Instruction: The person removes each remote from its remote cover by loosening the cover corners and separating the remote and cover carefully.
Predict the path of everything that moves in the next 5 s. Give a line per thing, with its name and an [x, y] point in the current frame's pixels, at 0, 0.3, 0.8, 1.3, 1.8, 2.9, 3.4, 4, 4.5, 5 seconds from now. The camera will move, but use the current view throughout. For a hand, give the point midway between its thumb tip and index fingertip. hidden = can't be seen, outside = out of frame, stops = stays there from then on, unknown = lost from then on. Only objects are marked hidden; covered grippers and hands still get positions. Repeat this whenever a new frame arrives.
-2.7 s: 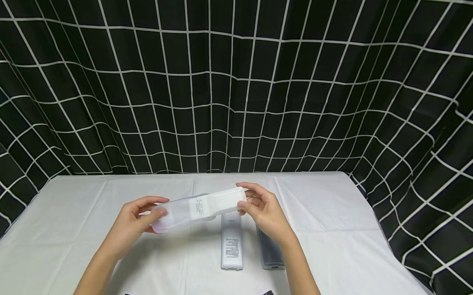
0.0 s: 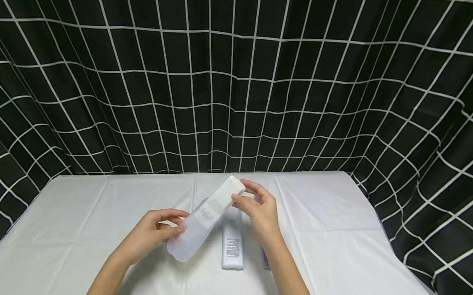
small white remote: [221, 201] [223, 198] [225, 197] [225, 197] [225, 196] [233, 189] [231, 193] [226, 199] [221, 205] [215, 213]
translucent remote cover: [191, 232] [192, 231] [190, 231] [189, 232] [188, 232] [185, 228] [183, 226] [179, 219] [176, 216] [166, 217]
left hand: [201, 216] [201, 216] [200, 216] [199, 217] [199, 216] [194, 214] [192, 213] [188, 207] [183, 204] [174, 208]
right hand: [247, 185] [250, 184] [252, 183] [252, 182] [252, 182] [261, 178] [259, 179] [254, 182] [248, 186] [240, 191]

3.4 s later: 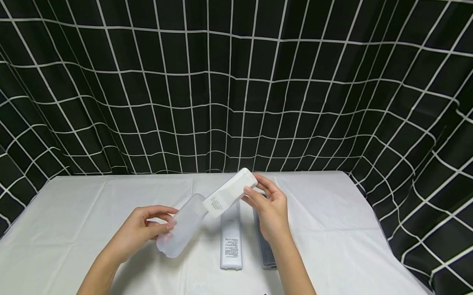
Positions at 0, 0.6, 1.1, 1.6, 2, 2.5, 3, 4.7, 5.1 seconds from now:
small white remote: [230, 193] [225, 199] [220, 205] [214, 213] [207, 219] [197, 229] [191, 234] [185, 236] [185, 236]
translucent remote cover: [182, 226] [178, 219] [175, 216] [165, 217] [157, 222] [145, 222] [132, 226] [89, 244] [88, 245]
left hand: [191, 213] [186, 207] [182, 205] [172, 208] [166, 211] [155, 213] [144, 217] [104, 233] [101, 236]
right hand: [258, 179] [253, 182] [247, 186] [239, 191] [232, 196] [220, 202] [213, 205] [208, 209] [208, 209]

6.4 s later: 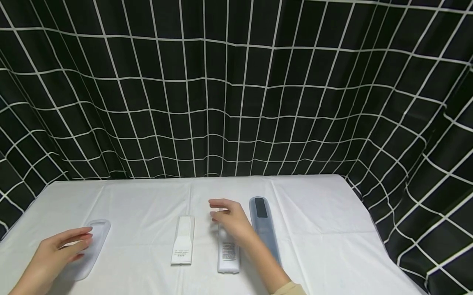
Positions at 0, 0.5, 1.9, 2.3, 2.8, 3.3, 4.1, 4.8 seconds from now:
large white remote: [228, 245] [228, 245] [228, 245] [228, 245] [228, 245] [228, 245] [228, 236] [229, 234]
long translucent remote cover: [228, 245] [228, 245] [228, 245] [228, 245] [228, 245] [228, 245] [228, 236] [229, 234]
left hand: [115, 225] [133, 217] [182, 205] [196, 204] [214, 204] [227, 204] [231, 204] [231, 201]
right hand: [223, 203] [232, 200] [247, 196] [247, 198] [246, 199] [245, 201] [244, 203] [245, 198]

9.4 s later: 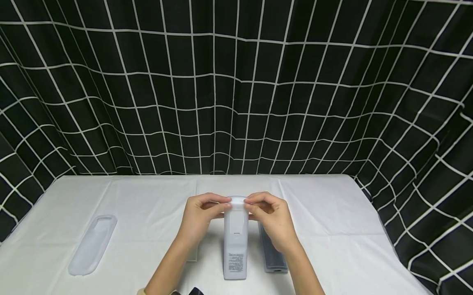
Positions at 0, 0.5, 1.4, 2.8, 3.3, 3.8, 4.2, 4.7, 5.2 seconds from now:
large white remote: [236, 238] [236, 238] [235, 230] stops
long translucent remote cover: [236, 238] [236, 238] [235, 229] stops

